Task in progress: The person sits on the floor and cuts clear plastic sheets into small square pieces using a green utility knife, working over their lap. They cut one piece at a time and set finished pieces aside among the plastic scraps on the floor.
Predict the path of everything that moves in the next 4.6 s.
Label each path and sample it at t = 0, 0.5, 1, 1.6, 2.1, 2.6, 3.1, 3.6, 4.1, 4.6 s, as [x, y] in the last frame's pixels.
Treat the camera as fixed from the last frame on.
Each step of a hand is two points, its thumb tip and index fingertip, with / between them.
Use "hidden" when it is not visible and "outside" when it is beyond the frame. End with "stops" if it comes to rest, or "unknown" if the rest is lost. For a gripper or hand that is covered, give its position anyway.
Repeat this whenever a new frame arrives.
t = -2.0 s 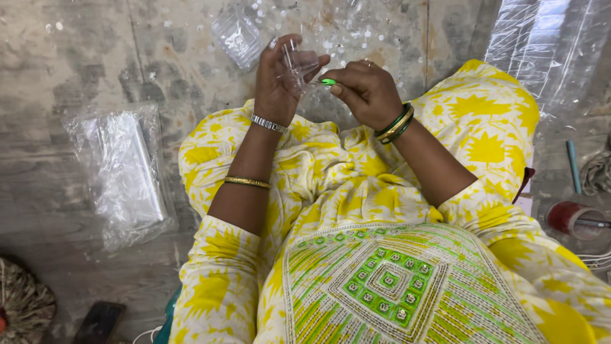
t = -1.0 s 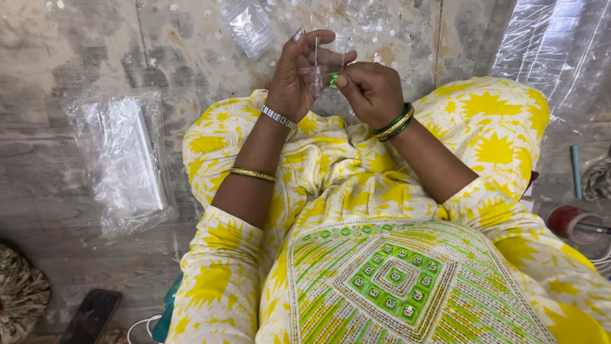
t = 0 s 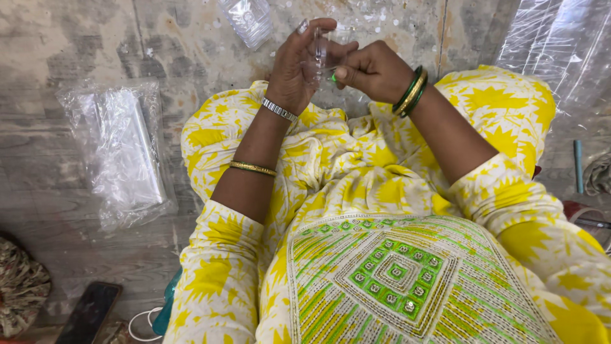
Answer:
green utility knife: [335, 77] [348, 78] [346, 76] [358, 63] [360, 76] [360, 66] [373, 65] [348, 74] [345, 76] [348, 68]
small clear plastic piece: [319, 57] [317, 50] [312, 39] [312, 53] [324, 58] [311, 50] [326, 45] [317, 39] [319, 43] [319, 51]
left hand: [302, 28]/[331, 22] [314, 33]/[313, 11] [314, 32]/[304, 8] [312, 48]/[296, 13] [320, 65]/[306, 23] [313, 53]/[292, 17] [324, 57]/[325, 7] [337, 58]/[314, 11] [339, 60]/[316, 15] [323, 48]/[299, 14]
right hand: [337, 76]/[344, 88] [330, 82]/[351, 88] [316, 93]/[351, 92] [323, 70]/[338, 67] [347, 55]/[341, 55] [325, 71]/[332, 48] [351, 57]/[341, 51] [321, 84]/[351, 79] [321, 89]/[352, 88] [322, 76]/[350, 81]

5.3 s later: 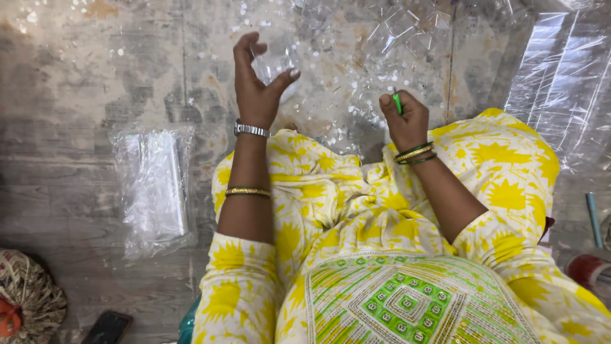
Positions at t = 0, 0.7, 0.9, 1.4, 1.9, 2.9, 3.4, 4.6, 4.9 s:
green utility knife: [398, 103] [379, 64] [370, 108] [412, 130] [373, 118] [405, 117] [391, 126] [398, 125] [401, 120]
small clear plastic piece: hidden [383, 40] [363, 91] [343, 112] [341, 118] [343, 112] [355, 119] [370, 116] [369, 114]
left hand: [298, 73]/[255, 35] [290, 71]/[243, 42] [291, 82]/[279, 65] [313, 86]/[348, 88] [320, 93]/[341, 97] [325, 89]/[335, 99] [346, 94]/[353, 103] [354, 102]/[366, 101] [349, 103]/[364, 96]
right hand: [382, 97]/[396, 116] [368, 75]/[381, 43] [360, 109]/[366, 79] [376, 126]/[393, 89] [374, 117]/[377, 126] [379, 112]/[388, 108] [366, 124]/[380, 88] [367, 125]/[394, 122] [369, 118]/[390, 112]

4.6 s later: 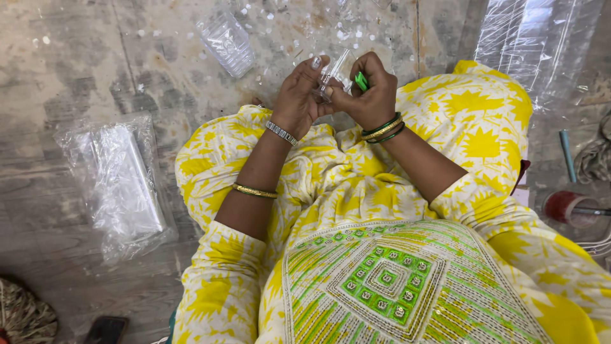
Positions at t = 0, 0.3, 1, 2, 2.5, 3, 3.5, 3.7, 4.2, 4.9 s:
green utility knife: [362, 82] [364, 76] [354, 78] [370, 71] [377, 65] [333, 86] [324, 95] [322, 99] [333, 90] [258, 28]
small clear plastic piece: [333, 76] [331, 74] [318, 68] [320, 70] [320, 81] [296, 68] [303, 73] [299, 74] [296, 65] [223, 28]
left hand: [314, 64]/[327, 61] [309, 65]/[324, 56] [305, 66]/[305, 37] [307, 73]/[311, 78] [281, 45]/[321, 66] [288, 50]/[294, 42] [303, 60]/[292, 43] [288, 53]/[282, 42] [304, 60]/[281, 41] [174, 44]/[195, 14]
right hand: [331, 86]/[358, 79] [331, 78]/[352, 68] [328, 73]/[332, 75] [347, 70]/[349, 57] [347, 76]/[350, 67] [313, 98]/[335, 89] [302, 105]/[329, 107] [300, 110]/[329, 104] [310, 90]/[330, 89] [255, 28]/[246, 23]

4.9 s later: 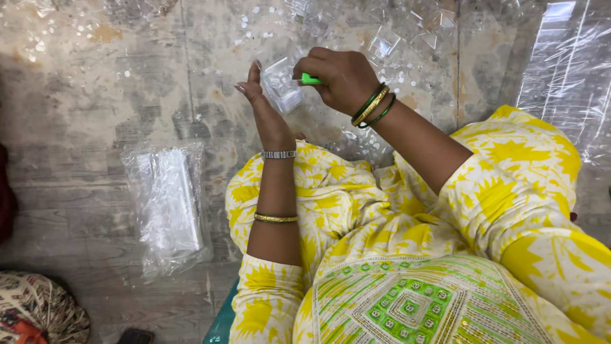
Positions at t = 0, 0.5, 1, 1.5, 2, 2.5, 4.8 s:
green utility knife: [311, 79] [356, 46] [388, 80] [393, 127] [386, 114] [390, 112] outside
small clear plastic piece: hidden hidden [363, 86] [350, 129] [355, 130] [351, 128] hidden
left hand: [236, 89]/[253, 62] [235, 89]/[242, 66] [362, 115]/[356, 97] [324, 90]/[352, 105] [347, 100]/[361, 117] [343, 102]/[357, 118] [378, 123]/[368, 113]
right hand: [308, 78]/[301, 75] [342, 52]/[344, 25] [373, 92]/[382, 80] [370, 131]/[372, 126] [389, 111]/[393, 114] [387, 112]/[395, 116] outside

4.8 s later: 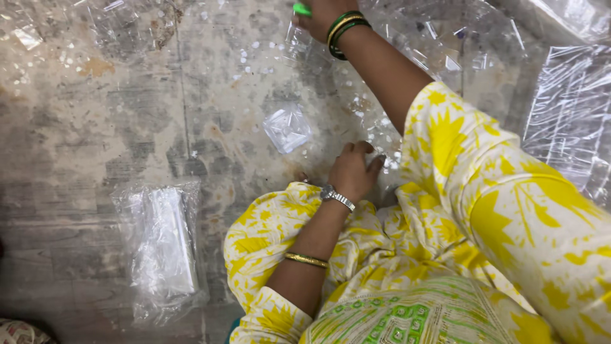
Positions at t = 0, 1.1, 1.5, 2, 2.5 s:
green utility knife: [303, 10] [381, 132] [435, 122] [406, 142] [383, 152]
small clear plastic piece: [299, 34] [362, 134] [382, 127] [358, 154] [347, 151]
left hand: [381, 160]/[370, 149] [357, 155]/[335, 124] [371, 156]/[348, 126] [331, 128]/[361, 126] [334, 133]/[349, 149]
right hand: [291, 21]/[300, 7] [370, 150]/[378, 137] [415, 120]/[417, 115] [381, 153]/[382, 139] [383, 152]/[390, 158]

